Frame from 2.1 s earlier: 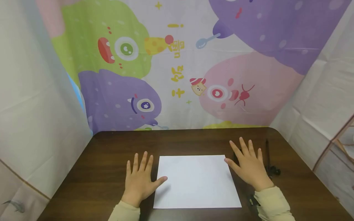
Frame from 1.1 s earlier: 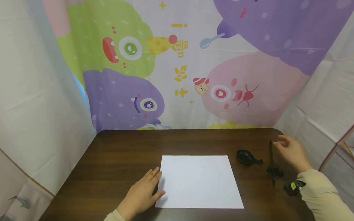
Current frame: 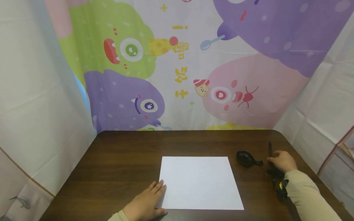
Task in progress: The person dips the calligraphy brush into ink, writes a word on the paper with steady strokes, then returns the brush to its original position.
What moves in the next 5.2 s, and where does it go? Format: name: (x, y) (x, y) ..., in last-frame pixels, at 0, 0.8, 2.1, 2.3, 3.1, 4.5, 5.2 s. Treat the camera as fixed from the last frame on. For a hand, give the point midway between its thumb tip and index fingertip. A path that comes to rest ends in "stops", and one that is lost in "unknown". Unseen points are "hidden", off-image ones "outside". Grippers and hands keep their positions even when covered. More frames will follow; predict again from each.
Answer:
dark calligraphy brush: (272, 162) (271, 161) (278, 133) (275, 129) (265, 128) (262, 135) (265, 130)
right hand: (265, 153) (264, 155) (269, 132) (267, 127) (255, 130) (252, 134) (256, 131)

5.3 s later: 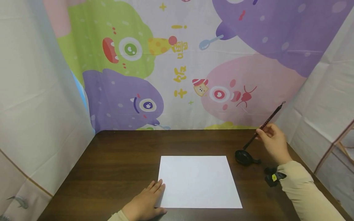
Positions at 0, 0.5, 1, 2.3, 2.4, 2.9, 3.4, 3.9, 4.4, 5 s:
dark calligraphy brush: (262, 128) (249, 125) (232, 124) (193, 130) (190, 131) (182, 136) (173, 142) (170, 146) (169, 147) (169, 149)
right hand: (253, 130) (240, 126) (224, 126) (188, 132) (186, 133) (178, 137) (170, 143) (167, 146) (167, 148) (166, 149)

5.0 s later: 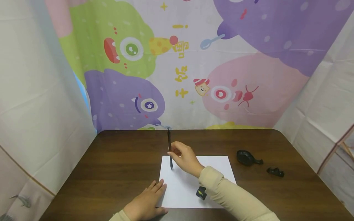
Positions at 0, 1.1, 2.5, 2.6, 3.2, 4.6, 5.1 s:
dark calligraphy brush: (170, 149) (171, 153) (174, 150) (176, 146) (180, 139) (177, 146) (178, 148)
right hand: (168, 149) (168, 154) (172, 151) (173, 148) (176, 141) (174, 146) (175, 148)

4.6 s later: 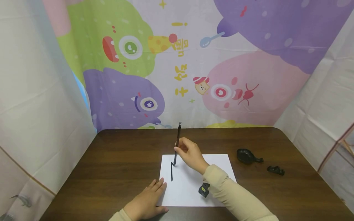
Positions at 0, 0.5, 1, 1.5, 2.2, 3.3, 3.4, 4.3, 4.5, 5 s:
dark calligraphy brush: (177, 145) (178, 147) (178, 149) (179, 151) (180, 151) (181, 147) (181, 147) (181, 143) (182, 142) (182, 140)
right hand: (173, 145) (174, 147) (175, 150) (176, 152) (177, 152) (177, 149) (177, 148) (178, 143) (178, 142) (179, 140)

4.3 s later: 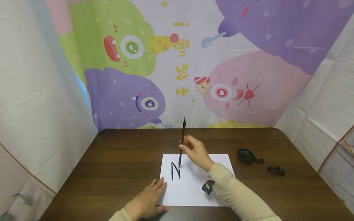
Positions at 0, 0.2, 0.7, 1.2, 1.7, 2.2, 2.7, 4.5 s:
dark calligraphy brush: (182, 143) (182, 142) (183, 140) (183, 140) (185, 141) (184, 144) (183, 145) (186, 149)
right hand: (179, 143) (178, 142) (179, 140) (179, 139) (181, 140) (180, 144) (179, 146) (183, 151)

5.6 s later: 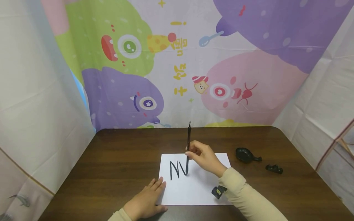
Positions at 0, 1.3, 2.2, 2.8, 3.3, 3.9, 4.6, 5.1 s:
dark calligraphy brush: (188, 150) (191, 142) (193, 138) (196, 139) (194, 141) (193, 143) (194, 145) (194, 147)
right hand: (185, 151) (186, 143) (189, 139) (191, 140) (189, 142) (188, 144) (189, 146) (190, 149)

